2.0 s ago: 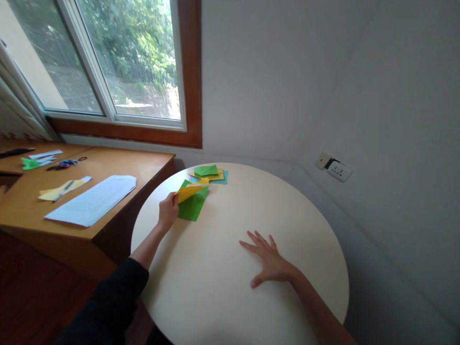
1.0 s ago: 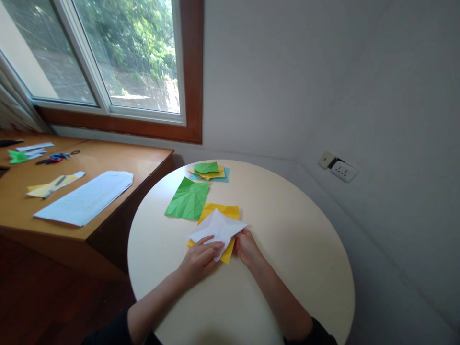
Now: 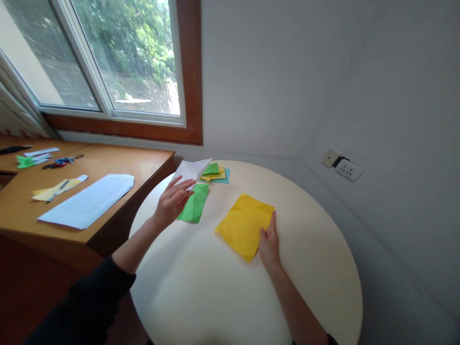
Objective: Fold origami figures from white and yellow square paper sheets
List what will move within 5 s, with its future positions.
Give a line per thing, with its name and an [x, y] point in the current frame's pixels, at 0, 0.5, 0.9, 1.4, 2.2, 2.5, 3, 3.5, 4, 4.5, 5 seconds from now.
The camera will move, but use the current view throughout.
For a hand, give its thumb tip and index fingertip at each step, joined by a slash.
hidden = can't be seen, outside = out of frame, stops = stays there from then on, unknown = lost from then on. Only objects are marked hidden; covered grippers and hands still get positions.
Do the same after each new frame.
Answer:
yellow square paper sheet: [242, 225] [243, 225] [241, 231] [241, 236] [237, 244] [235, 246] [236, 245] [236, 244] [238, 250] stops
white square paper sheet: [190, 172] [192, 198] [189, 200] stops
left hand: [191, 197]/[192, 199] [195, 219]/[195, 215] [223, 234]/[227, 224] [242, 260]/[241, 236] [237, 275]/[243, 249] [225, 284]/[234, 259] [213, 276]/[222, 259] [250, 291]/[248, 261] [243, 297]/[252, 274] [235, 308]/[248, 282] [225, 289]/[232, 265]

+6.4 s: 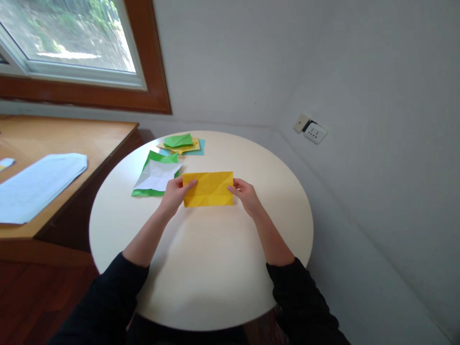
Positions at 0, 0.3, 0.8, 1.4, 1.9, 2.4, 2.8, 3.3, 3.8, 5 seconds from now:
yellow square paper sheet: [208, 189] [208, 192] [211, 195] [212, 192] [212, 191] [210, 190] [212, 190] [213, 196] [209, 200] [209, 197]
left hand: [198, 182]/[198, 182] [196, 183]/[197, 183] [197, 190]/[192, 181] [195, 191]/[197, 188] [204, 199]/[205, 186] [203, 196]/[203, 184] [202, 192]/[201, 184] [194, 190]/[194, 178] [195, 187]/[197, 190] [193, 184]/[190, 180]
right hand: [227, 187]/[226, 182] [226, 188]/[224, 189] [227, 190]/[226, 190] [229, 191]/[226, 185] [225, 194]/[223, 187] [222, 198]/[220, 191] [225, 194]/[225, 189] [229, 190]/[229, 186] [227, 193]/[226, 186] [226, 193]/[228, 198]

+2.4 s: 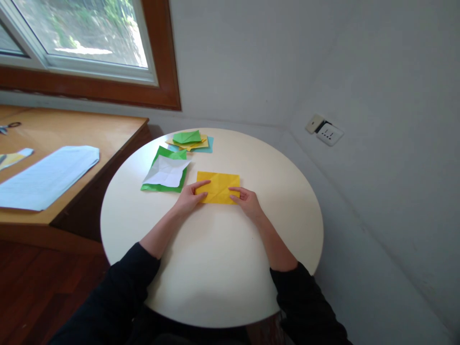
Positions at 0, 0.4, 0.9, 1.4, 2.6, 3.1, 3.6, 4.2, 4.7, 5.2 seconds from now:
yellow square paper sheet: [218, 188] [219, 188] [220, 194] [217, 198] [217, 194] [222, 188] [221, 193] [221, 195] [222, 195] [225, 185]
left hand: [210, 194]/[211, 181] [210, 189]/[209, 181] [202, 187]/[202, 175] [203, 184]/[205, 187] [202, 181]/[198, 176] [211, 189]/[209, 178] [210, 188]/[209, 183] stops
right hand: [230, 197]/[228, 189] [233, 192]/[233, 187] [237, 189]/[237, 184] [235, 192]/[234, 184] [234, 191]/[235, 197] [240, 185]/[241, 193] [240, 185]/[241, 193] [239, 190]/[251, 185] [231, 198]/[236, 182] [239, 190]/[240, 191]

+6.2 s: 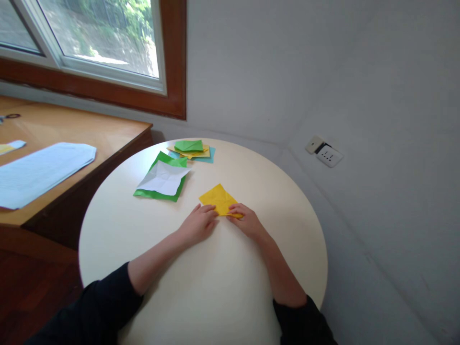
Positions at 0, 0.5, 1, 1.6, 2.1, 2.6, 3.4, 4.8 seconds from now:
yellow square paper sheet: [219, 200] [219, 201] [219, 200] [218, 200] [217, 200] [216, 199] [228, 192] [224, 203]
left hand: [216, 221]/[220, 217] [212, 216]/[217, 214] [216, 228]/[221, 214] [214, 222]/[218, 214] [212, 219]/[218, 214] [212, 217]/[219, 216] [214, 211]/[222, 202] [214, 218]/[215, 219]
right hand: [228, 216]/[227, 216] [231, 210]/[235, 212] [231, 210]/[232, 206] [228, 214]/[225, 206] [227, 215]/[225, 207] [229, 211]/[224, 208] [247, 199]/[258, 185] [233, 209]/[231, 200]

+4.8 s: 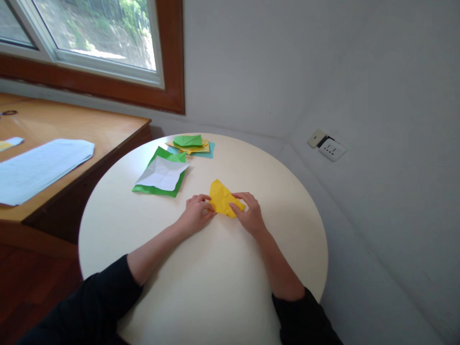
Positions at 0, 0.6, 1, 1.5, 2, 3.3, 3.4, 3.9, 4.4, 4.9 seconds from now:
yellow square paper sheet: [223, 198] [220, 199] [220, 199] [222, 200] [222, 204] stops
left hand: [214, 213]/[214, 214] [211, 208]/[211, 212] [210, 211]/[217, 209] [210, 211]/[214, 212] [210, 210]/[213, 213] [213, 212]/[215, 210] [210, 211]/[214, 210] [210, 214]/[217, 206] [210, 211]/[212, 211] [205, 203]/[205, 203]
right hand: [232, 204]/[231, 195] [227, 209]/[224, 201] [228, 210]/[225, 200] [240, 199]/[236, 195] [235, 200]/[231, 195] [227, 209]/[222, 198] [229, 207]/[225, 196] [238, 207]/[232, 198] [234, 209]/[230, 209] [234, 204]/[236, 205]

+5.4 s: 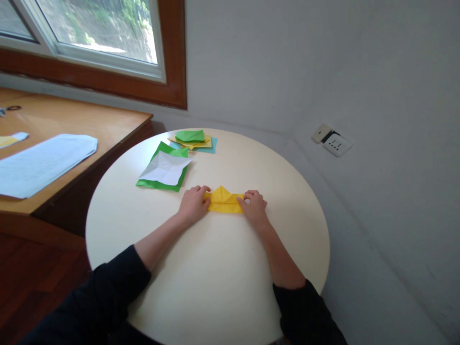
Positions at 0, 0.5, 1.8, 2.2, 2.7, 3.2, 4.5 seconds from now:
yellow square paper sheet: [224, 200] [225, 200] [226, 192] [227, 200] [215, 225] [213, 224] [220, 192]
left hand: [208, 198]/[210, 192] [205, 197]/[213, 191] [215, 197]/[214, 201] [217, 197]/[219, 204] [220, 198]/[220, 195] [222, 201]/[220, 199] [210, 198]/[212, 199]
right hand: [239, 198]/[241, 201] [246, 200]/[243, 191] [238, 196]/[237, 189] [237, 196]/[234, 199] [222, 207]/[222, 219] [222, 206]/[218, 213] [235, 201]/[233, 200]

